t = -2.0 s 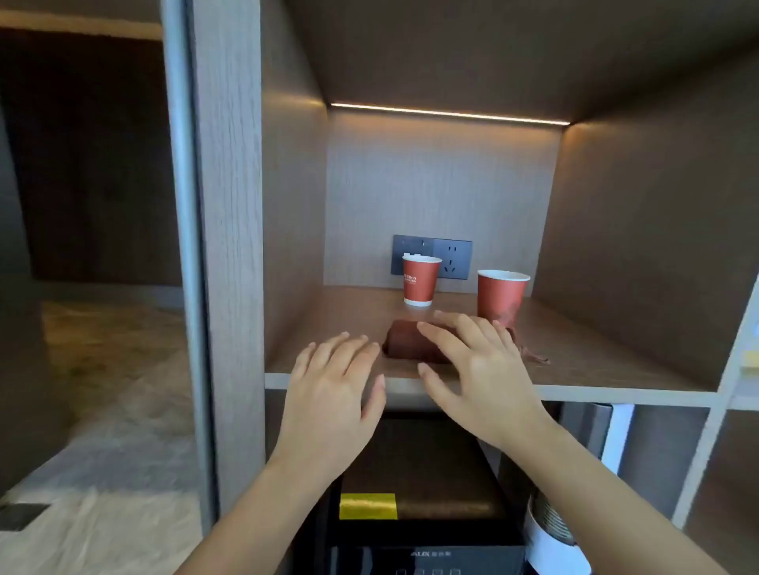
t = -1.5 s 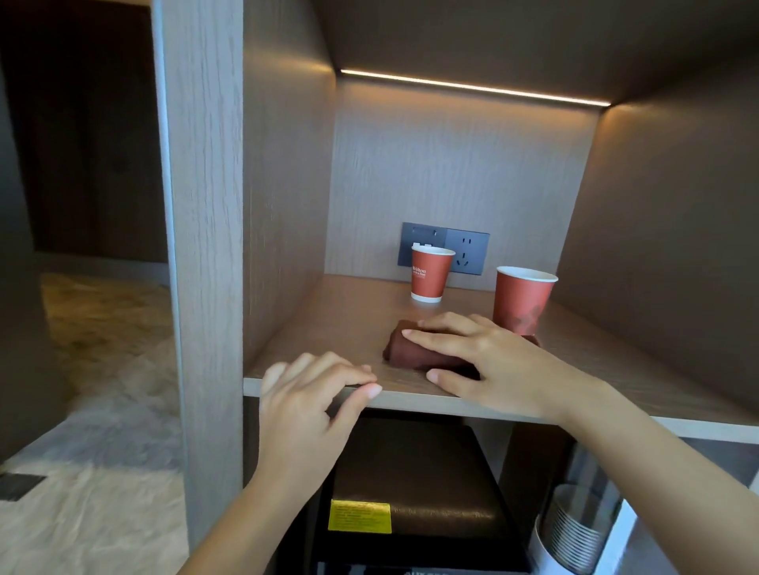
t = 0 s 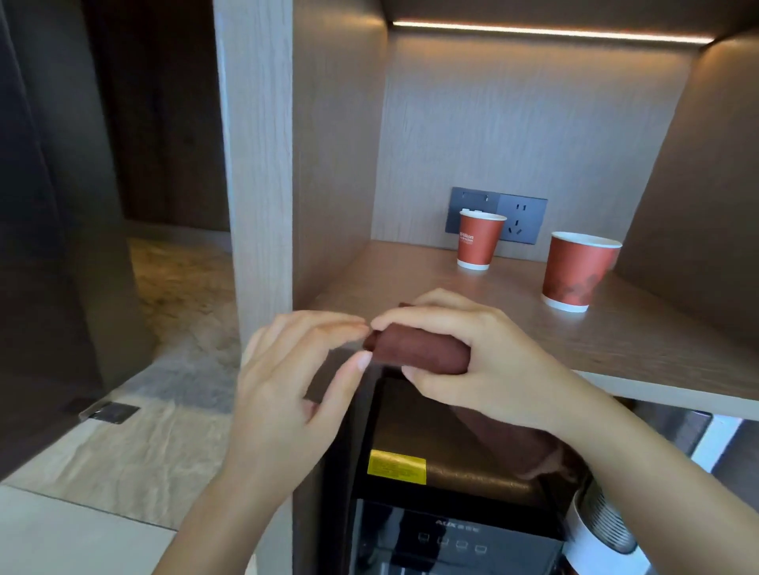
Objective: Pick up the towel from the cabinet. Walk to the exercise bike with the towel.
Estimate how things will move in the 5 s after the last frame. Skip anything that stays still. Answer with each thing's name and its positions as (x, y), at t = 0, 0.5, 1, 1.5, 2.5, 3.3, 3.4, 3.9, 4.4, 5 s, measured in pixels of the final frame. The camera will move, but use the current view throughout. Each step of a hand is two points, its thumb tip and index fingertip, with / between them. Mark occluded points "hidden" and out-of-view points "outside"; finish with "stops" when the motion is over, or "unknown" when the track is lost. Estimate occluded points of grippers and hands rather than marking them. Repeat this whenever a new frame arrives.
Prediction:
rolled brown towel: (457, 379) (171, 533) hidden hidden hidden hidden hidden hidden hidden hidden
left hand: (363, 345)/(371, 332) (1, 524)/outside unknown
right hand: (402, 369)/(368, 321) (79, 509)/(48, 439) unknown

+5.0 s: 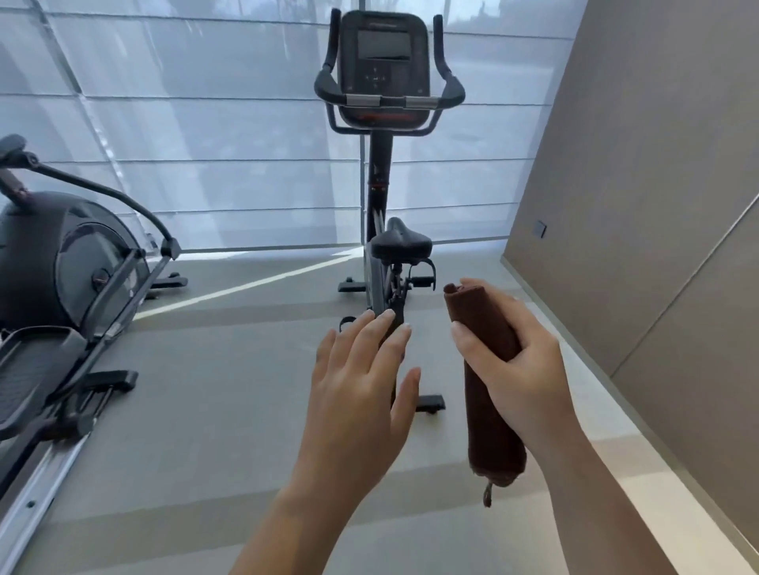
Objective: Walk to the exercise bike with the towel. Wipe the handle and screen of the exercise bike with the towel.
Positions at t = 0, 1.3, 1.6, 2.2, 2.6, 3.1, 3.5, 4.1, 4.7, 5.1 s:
rolled brown towel: (486, 387) (290, 143) (293, 120) (307, 63) (332, 56) (337, 46) (334, 47) (341, 29) (340, 38) (338, 45)
left hand: (412, 364)/(403, 329) (271, 142)/(273, 140) (279, 120)/(282, 117) (304, 69)/(307, 63) (320, 58)/(321, 49) (332, 59)/(333, 44) (331, 53)/(331, 37) stops
right hand: (449, 329)/(458, 287) (283, 130)/(287, 117) (289, 109)/(292, 96) (305, 47)/(309, 35) (325, 37)/(327, 23) (332, 33)/(339, 26) (329, 47)/(331, 28) (336, 22)/(342, 6) (336, 32)/(341, 17) (334, 39)/(339, 24)

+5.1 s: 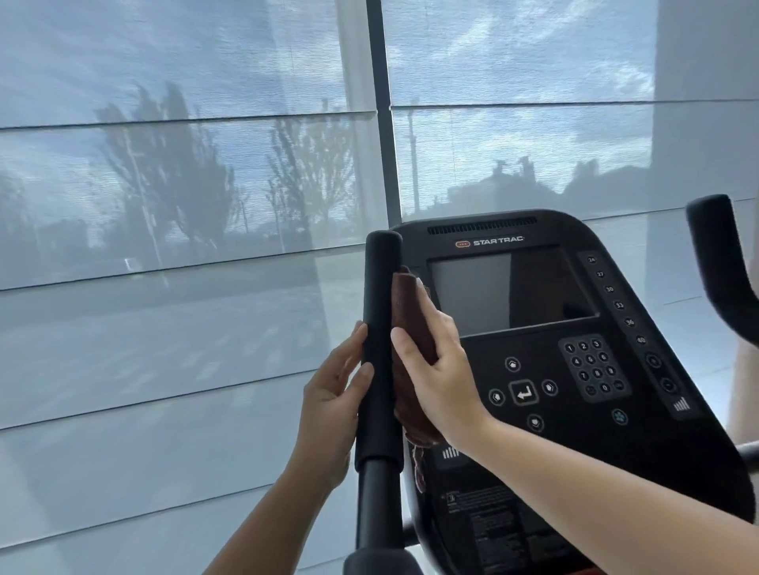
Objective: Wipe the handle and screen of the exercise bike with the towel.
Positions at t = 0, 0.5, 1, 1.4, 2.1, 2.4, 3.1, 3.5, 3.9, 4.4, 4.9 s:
rolled brown towel: (414, 353) (407, 316) (410, 291) (414, 405) (390, 344) (373, 443) (365, 333) (341, 366) (322, 356) (352, 332) (362, 285)
left hand: (371, 367)/(373, 327) (372, 366)/(374, 327) (372, 367)/(374, 327) (371, 365)/(373, 326) (371, 375)/(357, 330) (371, 379)/(356, 330) (368, 365)/(369, 313) (365, 366)/(372, 313) (356, 354)/(367, 310) (376, 320)/(395, 319) (383, 327)/(399, 328)
right hand: (391, 330)/(409, 282) (389, 296)/(414, 244) (395, 263)/(412, 222) (393, 360)/(402, 315) (366, 326)/(371, 268) (357, 438)/(329, 386) (362, 316)/(356, 262) (351, 357)/(349, 306) (345, 344)/(333, 287) (363, 339)/(359, 308) (374, 292)/(375, 262)

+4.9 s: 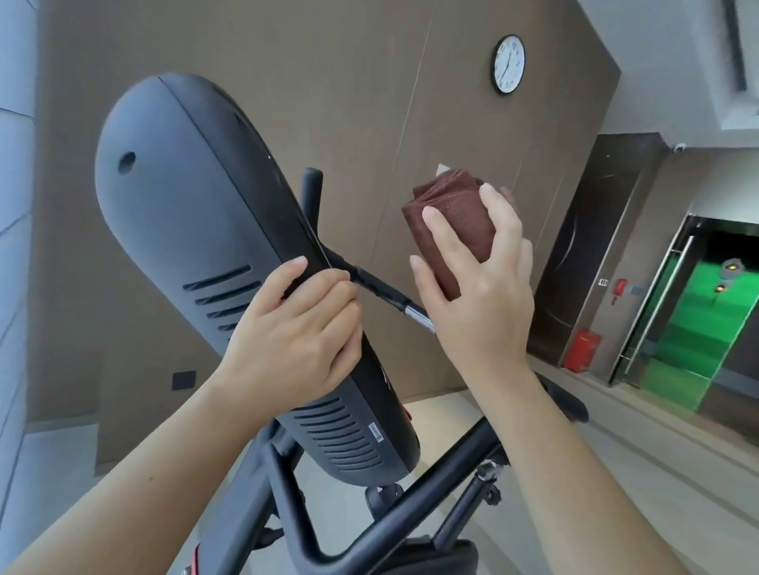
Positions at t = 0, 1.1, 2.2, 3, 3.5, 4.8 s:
rolled brown towel: (457, 239) (448, 228) (457, 317) (554, 372) (575, 413) (598, 391)
left hand: (349, 305)/(337, 303) (343, 312)/(331, 311) (338, 324)/(341, 303) (430, 360)/(441, 339) (487, 375)/(490, 359) (515, 370)/(507, 363)
right hand: (423, 249)/(434, 206) (414, 229)/(430, 182) (424, 319)/(433, 282) (534, 345)/(556, 305) (544, 382)/(534, 349) (578, 364)/(567, 341)

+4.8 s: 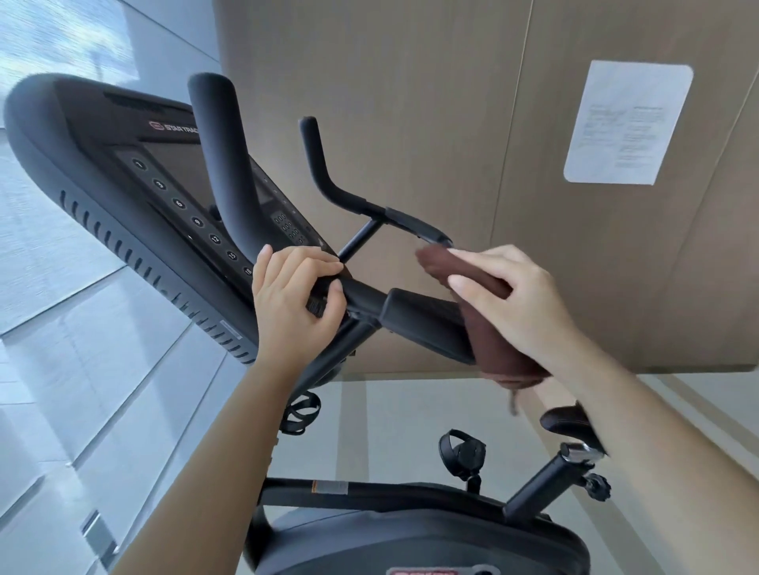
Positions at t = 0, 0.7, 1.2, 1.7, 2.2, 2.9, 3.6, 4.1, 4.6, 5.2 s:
rolled brown towel: (486, 318) (479, 342) (396, 324) (436, 317) (460, 341) (453, 311) (461, 292) (532, 307) (528, 325) (552, 365)
left hand: (330, 277)/(337, 272) (334, 277)/(339, 276) (328, 275)/(339, 272) (329, 279)/(338, 275) (359, 284)/(364, 279) (368, 291)/(366, 273) (356, 304)/(361, 265) (470, 323)/(436, 310) (470, 337)/(460, 322) (483, 342)/(471, 328)
right hand: (449, 279)/(441, 250) (448, 294)/(444, 272) (386, 288)/(400, 263) (415, 268)/(419, 245) (435, 298)/(425, 278) (416, 292)/(392, 265) (427, 301)/(406, 271) (510, 316)/(500, 292) (515, 321)/(499, 295) (537, 361)/(525, 335)

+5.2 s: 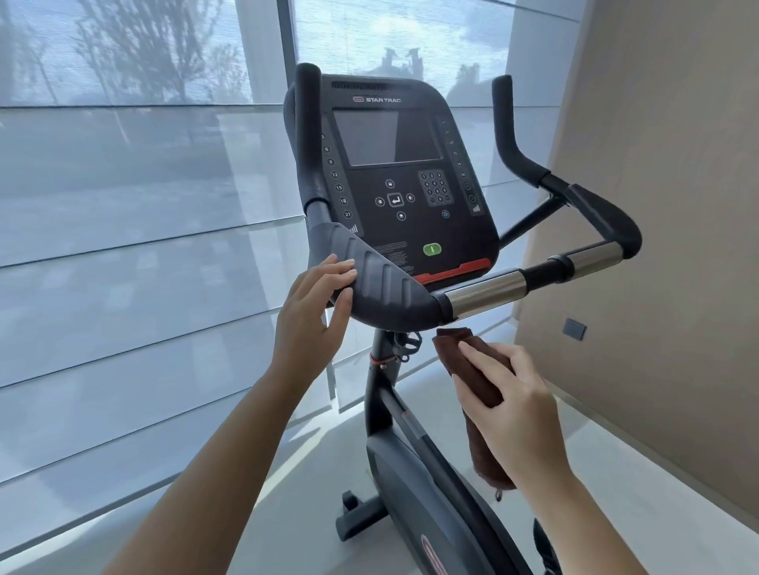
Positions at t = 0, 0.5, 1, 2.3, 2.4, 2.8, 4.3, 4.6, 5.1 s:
rolled brown towel: (477, 403) (422, 393) (359, 381) (406, 316) (416, 329) (388, 279) (466, 294) (507, 280) (471, 288)
left hand: (343, 287)/(353, 276) (344, 290)/(352, 275) (342, 289)/(355, 275) (343, 286)/(355, 274) (344, 287)/(356, 275) (339, 284)/(354, 274) (419, 301)/(417, 295) (423, 302)/(416, 296) (423, 300)/(410, 299)
right hand: (456, 380)/(462, 344) (405, 365)/(420, 337) (342, 352)/(365, 322) (387, 301)/(387, 266) (396, 320)/(397, 284) (370, 259)/(374, 231) (456, 283)/(454, 268) (495, 263)/(500, 252) (461, 276)/(461, 265)

